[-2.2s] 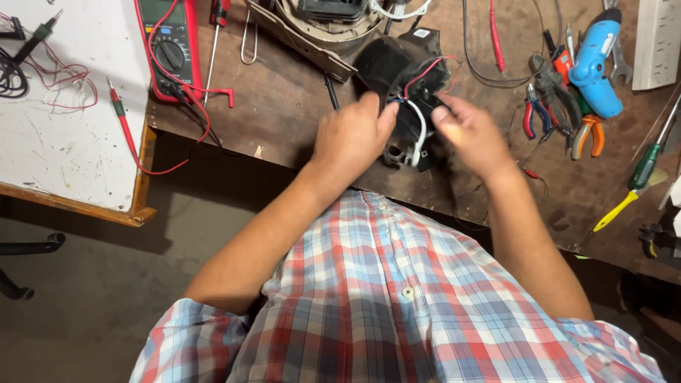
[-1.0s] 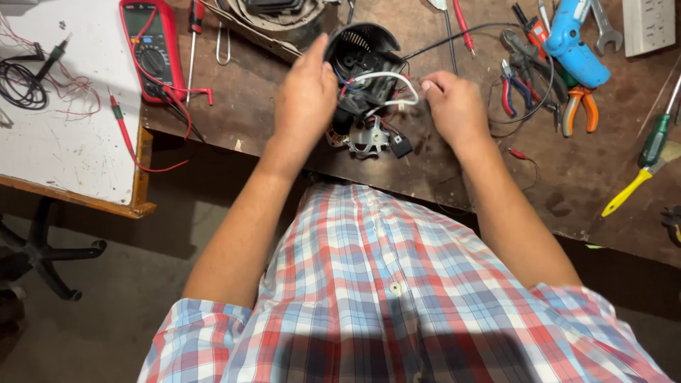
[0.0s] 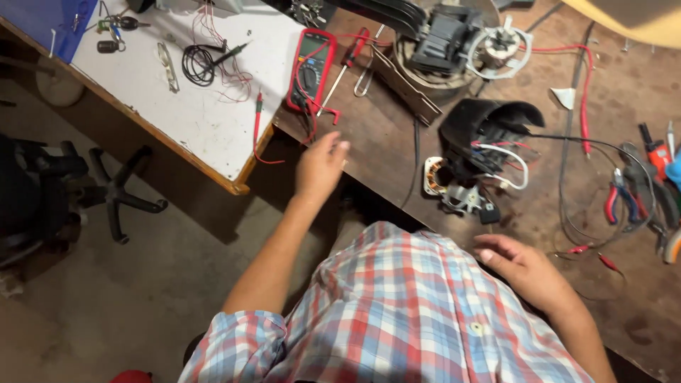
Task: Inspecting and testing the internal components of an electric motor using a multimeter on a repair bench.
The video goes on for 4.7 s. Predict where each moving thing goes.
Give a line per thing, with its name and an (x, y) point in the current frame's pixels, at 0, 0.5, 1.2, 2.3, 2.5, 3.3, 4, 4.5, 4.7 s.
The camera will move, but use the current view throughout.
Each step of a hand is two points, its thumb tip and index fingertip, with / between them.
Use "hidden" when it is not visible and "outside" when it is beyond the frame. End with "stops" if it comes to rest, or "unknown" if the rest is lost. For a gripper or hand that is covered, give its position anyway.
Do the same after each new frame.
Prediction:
red digital multimeter: (311, 71) (311, 71) (311, 71) (311, 71) (311, 71) (311, 71) (298, 88) (311, 178) (358, 230)
red test probe with green grip: (259, 109) (267, 106) (279, 77) (297, 136) (284, 123) (275, 81) (268, 77) (274, 186) (321, 242)
black test probe: hidden hidden hidden hidden hidden (406, 141) (351, 160) (327, 202) (373, 255)
left hand: (343, 144)/(338, 133) (276, 127)/(272, 130) (292, 94)/(293, 103) (311, 149)/(314, 153) (299, 136)/(300, 139) (288, 82)/(293, 82) (296, 98)/(291, 93) (307, 190)/(296, 184) (346, 237)/(341, 234)
right hand: (481, 252)/(473, 242) (346, 153)/(352, 144) (380, 143)/(389, 150) (312, 200)/(316, 205) (345, 231)/(352, 229) (406, 163)/(411, 156) (339, 168)/(336, 172) (321, 212)/(322, 189) (369, 256)/(366, 240)

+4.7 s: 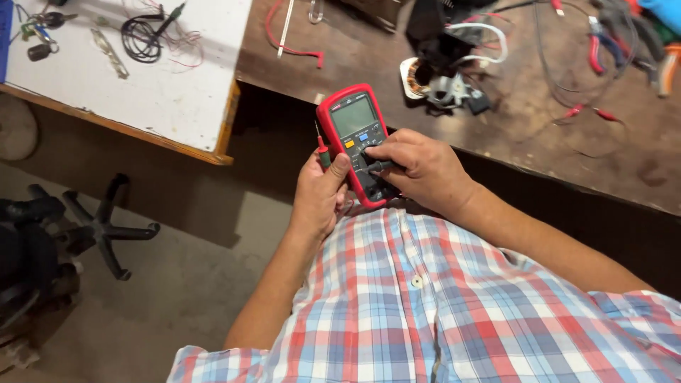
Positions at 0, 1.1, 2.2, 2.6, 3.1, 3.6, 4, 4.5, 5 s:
red digital multimeter: (359, 145) (479, 177) (479, 161) (423, 149) (350, 94) (359, 74) (358, 65) stops
red test probe with green grip: (323, 156) (429, 176) (436, 167) (375, 152) (323, 95) (337, 81) (318, 90) (365, 47) (415, 29)
black test probe: (381, 166) (482, 215) (481, 182) (527, 157) (508, 170) (514, 131) (656, 44) (503, 21) (483, 28)
left hand: (348, 150)/(342, 155) (459, 181)/(454, 178) (473, 165)/(463, 165) (400, 146)/(396, 154) (336, 89)/(338, 101) (347, 83)/(339, 72) (316, 102)/(323, 80) (365, 73)/(374, 60) (452, 56)/(422, 34)
right hand: (377, 169)/(369, 152) (482, 199)/(481, 194) (472, 181)/(477, 167) (500, 157)/(502, 144) (505, 181)/(499, 172) (514, 146)/(528, 119) (637, 98)/(672, 39) (500, 26)/(497, 18) (476, 27)/(470, 20)

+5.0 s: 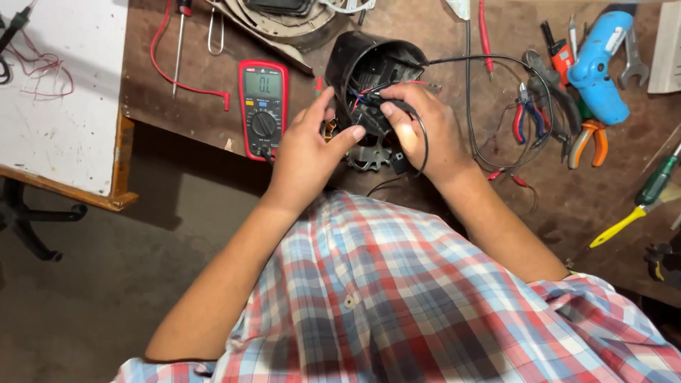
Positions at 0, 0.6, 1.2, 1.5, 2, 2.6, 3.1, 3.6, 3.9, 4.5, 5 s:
electric motor in black plastic housing: (372, 94) (371, 98) (370, 99) (365, 97) (366, 96) (364, 90) (363, 82) (371, 71) (372, 72) (369, 77) (363, 81)
red test probe with green grip: (319, 89) (318, 92) (319, 94) (312, 92) (312, 93) (312, 94) (315, 92) (326, 91) (325, 93) (346, 112) (405, 104)
black test probe: (394, 102) (394, 90) (417, 111) (384, 105) (375, 109) (368, 109) (363, 117) (370, 113) (375, 112) (377, 104) (362, 101)
left hand: (359, 131)/(330, 90) (350, 128)/(328, 88) (353, 134)/(331, 91) (344, 133)/(324, 91) (344, 130)/(323, 90) (345, 131)/(323, 91) (348, 125)/(325, 87) (364, 121)/(337, 84) (361, 122)/(337, 87) (352, 144)/(345, 81) (376, 135)/(392, 91)
right hand: (385, 101)/(381, 88) (384, 92)/(379, 82) (408, 109)/(402, 101) (375, 106)/(369, 95) (371, 111)/(363, 103) (361, 112)/(354, 102) (370, 123)/(352, 102) (387, 118)/(357, 107) (391, 115)/(353, 95) (386, 118)/(370, 93) (420, 124)/(407, 79)

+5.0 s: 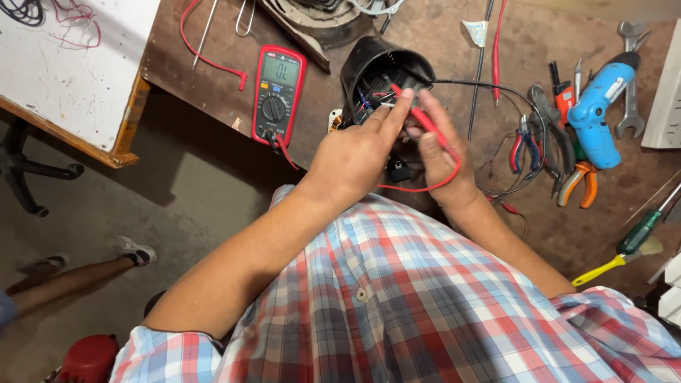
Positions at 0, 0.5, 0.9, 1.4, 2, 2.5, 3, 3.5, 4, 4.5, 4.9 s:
electric motor in black plastic housing: (381, 85) (380, 85) (363, 88) (372, 94) (374, 91) (374, 92) (375, 87) (379, 87) (369, 104) (372, 103) (364, 110)
red test probe with green grip: (417, 113) (412, 119) (388, 100) (390, 103) (387, 99) (386, 103) (388, 98) (391, 98) (397, 118) (387, 116) (390, 117)
black test probe: (377, 105) (363, 100) (354, 102) (355, 108) (356, 108) (356, 110) (364, 107) (366, 106) (356, 118) (358, 122) (349, 118)
left hand: (384, 139)/(406, 99) (390, 130)/(384, 107) (375, 128)/(377, 115) (368, 127)/(365, 118) (368, 132)/(370, 123) (369, 130)/(372, 126) (375, 125)/(376, 125) (377, 126)/(378, 125) (367, 135)/(367, 127) (364, 136)/(360, 137) (348, 133)/(350, 129)
right hand: (428, 132)/(422, 90) (409, 139)/(398, 108) (388, 108)/(379, 89) (386, 105)/(385, 93) (386, 100)/(381, 92) (383, 103)/(379, 95) (392, 98)/(388, 93) (393, 98)/(389, 92) (386, 118)/(380, 105) (379, 119)/(374, 105) (382, 118)/(375, 109)

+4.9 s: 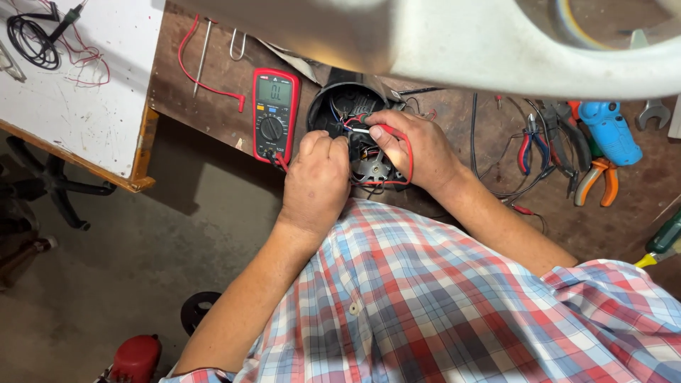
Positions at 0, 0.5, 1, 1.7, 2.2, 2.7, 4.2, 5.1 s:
red test probe with green grip: (380, 127) (380, 134) (379, 135) (377, 134) (381, 119) (370, 117) (373, 117) (372, 126)
left hand: (339, 147)/(341, 142) (339, 148)/(340, 141) (339, 144)/(340, 140) (343, 139)/(343, 140) (345, 136)/(345, 135) (346, 133)/(349, 147) (348, 134)/(351, 147) (337, 139)/(336, 143)

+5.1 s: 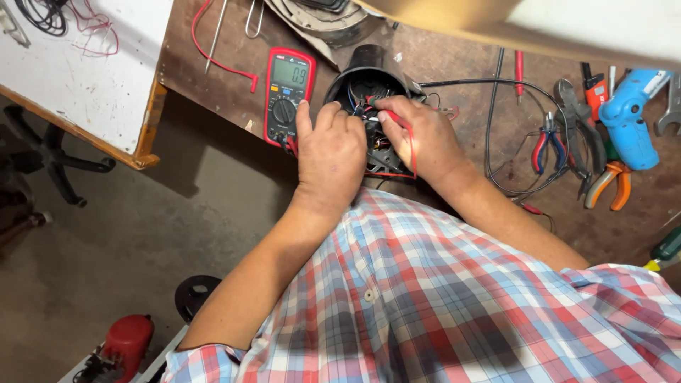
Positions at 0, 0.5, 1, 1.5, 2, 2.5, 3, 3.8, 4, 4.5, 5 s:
electric motor in black plastic housing: (369, 104) (363, 107) (357, 110) (355, 111) (359, 106) (357, 107) (364, 105) (363, 102) (363, 103) (367, 102) (372, 103)
left hand: (354, 125)/(352, 129) (363, 139)/(349, 147) (352, 132)/(343, 138) (351, 134)/(341, 139) (353, 132)/(343, 137) (355, 131)/(344, 134) (357, 130)/(351, 135) (352, 129)/(352, 133) (351, 130)/(352, 133) (354, 130)/(356, 133) (357, 130)/(360, 134)
right hand: (378, 117)/(373, 105) (377, 117)/(373, 106) (383, 116)/(377, 106) (384, 109)/(379, 108) (385, 117)/(382, 118) (385, 120)/(381, 118) (384, 121)/(380, 117) (381, 123)/(377, 116) (391, 110)/(387, 104) (383, 108)/(379, 100) (389, 107)/(382, 102)

